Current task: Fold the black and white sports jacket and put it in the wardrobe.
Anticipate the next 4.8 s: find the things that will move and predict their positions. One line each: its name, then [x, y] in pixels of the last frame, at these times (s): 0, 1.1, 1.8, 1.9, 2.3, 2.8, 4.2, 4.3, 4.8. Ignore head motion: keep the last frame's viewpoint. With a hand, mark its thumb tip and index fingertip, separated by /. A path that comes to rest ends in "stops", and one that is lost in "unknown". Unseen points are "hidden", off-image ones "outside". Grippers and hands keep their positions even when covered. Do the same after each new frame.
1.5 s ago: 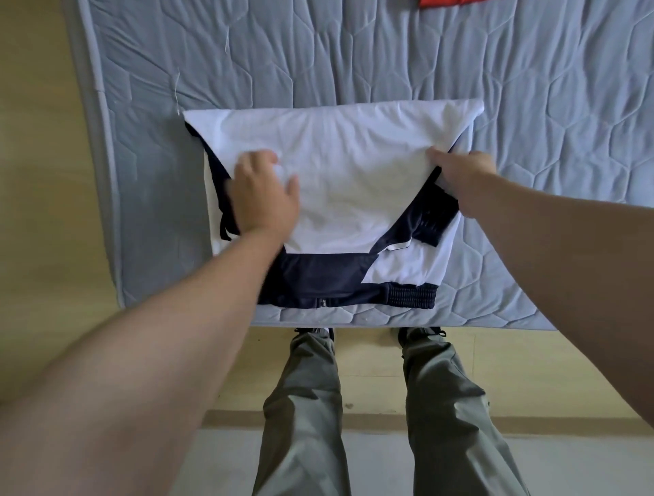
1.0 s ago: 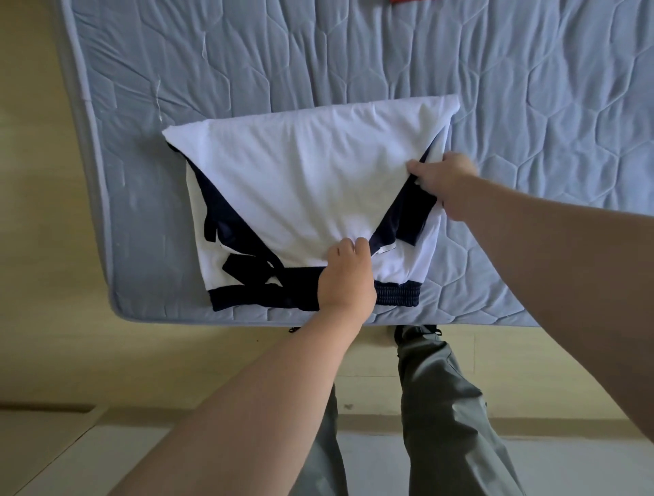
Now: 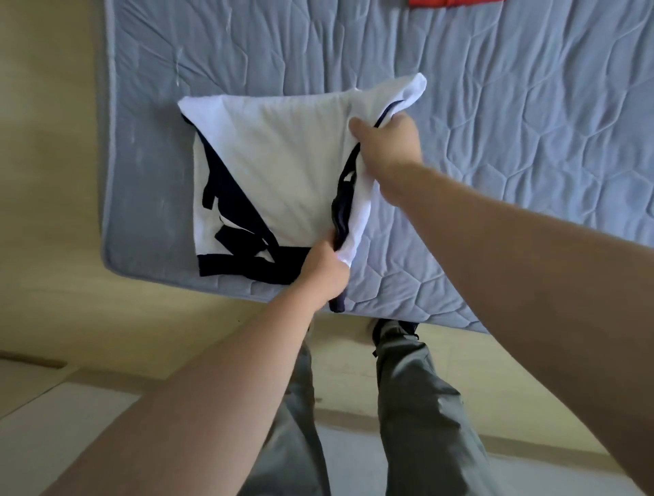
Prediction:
black and white sports jacket: [291, 184] [232, 187] [253, 180] [251, 185] [246, 182] outside hidden hidden hidden
left hand: [334, 261]/[339, 241] [194, 236]/[198, 236] [200, 117]/[197, 124] [195, 123]/[191, 130] [226, 178]/[219, 196] outside unknown
right hand: [357, 126]/[359, 123] [264, 188]/[284, 172] [308, 142]/[315, 150] [301, 141]/[309, 151] [258, 162]/[282, 196] outside unknown

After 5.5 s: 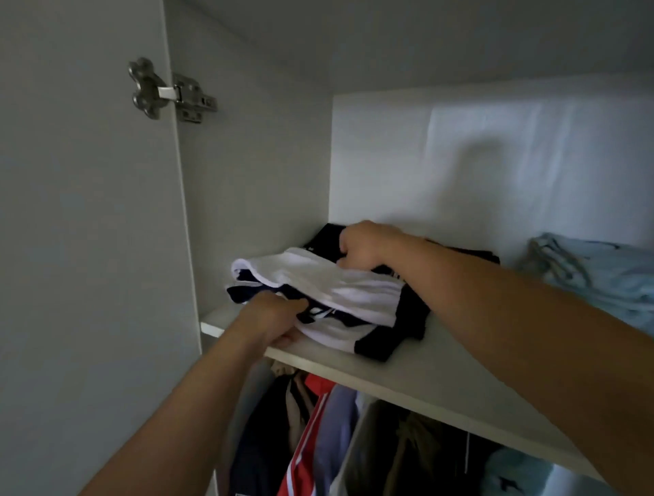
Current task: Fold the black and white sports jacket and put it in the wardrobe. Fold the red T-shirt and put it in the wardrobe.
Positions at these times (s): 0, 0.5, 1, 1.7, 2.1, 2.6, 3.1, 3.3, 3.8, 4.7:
black and white sports jacket: [329, 297] [329, 283] [318, 294] hidden hidden hidden hidden hidden hidden hidden
left hand: [305, 301]/[304, 314] [268, 290]/[269, 287] [293, 303]/[305, 283] unknown
right hand: [339, 265]/[351, 263] [348, 315]/[332, 295] [372, 337]/[373, 312] unknown

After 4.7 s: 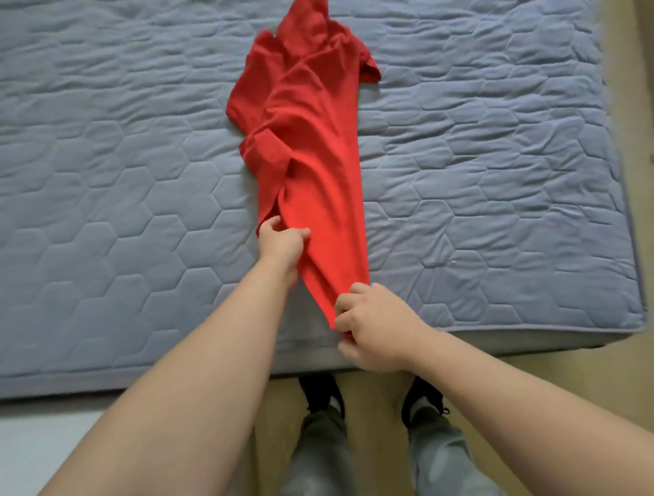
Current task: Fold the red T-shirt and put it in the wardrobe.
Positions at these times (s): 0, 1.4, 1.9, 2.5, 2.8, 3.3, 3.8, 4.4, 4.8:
red polo T-shirt: [310, 148] [537, 140] outside outside outside outside outside outside [422, 129]

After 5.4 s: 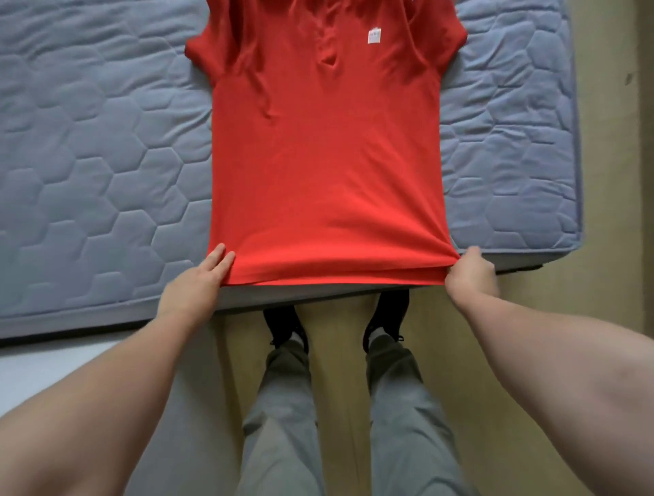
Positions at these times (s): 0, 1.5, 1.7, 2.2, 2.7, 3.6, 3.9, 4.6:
red polo T-shirt: [329, 138] [357, 158] [367, 144] [365, 142] [370, 145] [327, 161] [323, 155] [304, 141]
left hand: [200, 286]/[232, 250] [405, 56]/[414, 39] [414, 17]/[426, 2] [421, 7]/[415, 12] [416, 71]/[421, 37] [220, 48]/[187, 58] [199, 73]/[184, 79] [239, 73]/[238, 54]
right hand: [467, 267]/[467, 264] [454, 50]/[458, 46] [482, 68]/[487, 63] [460, 52]/[455, 54] [482, 56]/[474, 39] [314, 103]/[311, 91] [263, 102]/[258, 68] [278, 60]/[276, 48]

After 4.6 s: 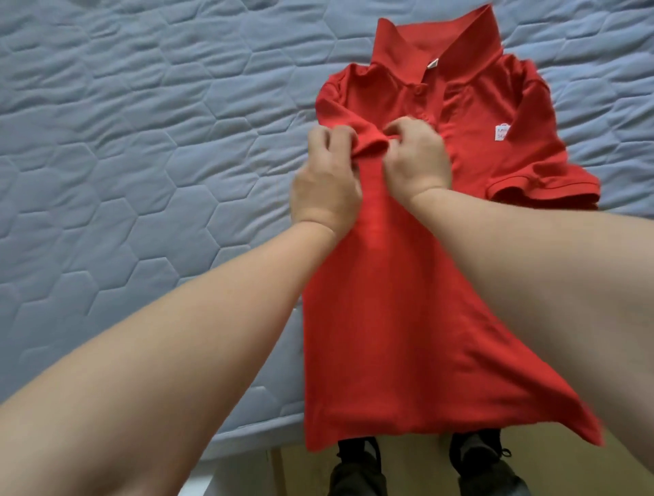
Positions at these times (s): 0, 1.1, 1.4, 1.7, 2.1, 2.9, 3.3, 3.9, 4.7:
red polo T-shirt: [424, 240] [479, 270] [474, 325] [453, 327] [457, 331] [453, 329] [514, 343] [628, 314] [480, 319]
left hand: [350, 164]/[348, 140] [405, 207]/[391, 204] [387, 353]/[376, 348] [354, 402]/[347, 381] [429, 407]/[410, 371] [522, 313]/[524, 280] [610, 267]/[581, 267] outside [409, 269]/[383, 252]
right hand: [390, 141]/[385, 125] [561, 190]/[572, 182] [564, 350]/[582, 352] [545, 379]/[561, 367] [532, 398]/[522, 356] [572, 333]/[597, 328] [556, 375]/[549, 364] outside [452, 405]/[456, 377]

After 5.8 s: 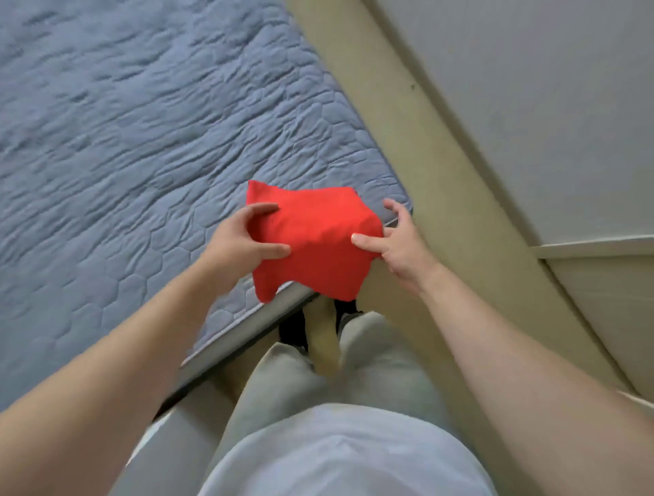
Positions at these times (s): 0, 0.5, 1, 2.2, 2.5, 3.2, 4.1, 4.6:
red polo T-shirt: [314, 237] outside hidden hidden hidden hidden hidden hidden
left hand: [293, 257]/[281, 210] outside outside unknown
right hand: [353, 248]/[374, 213] outside unknown

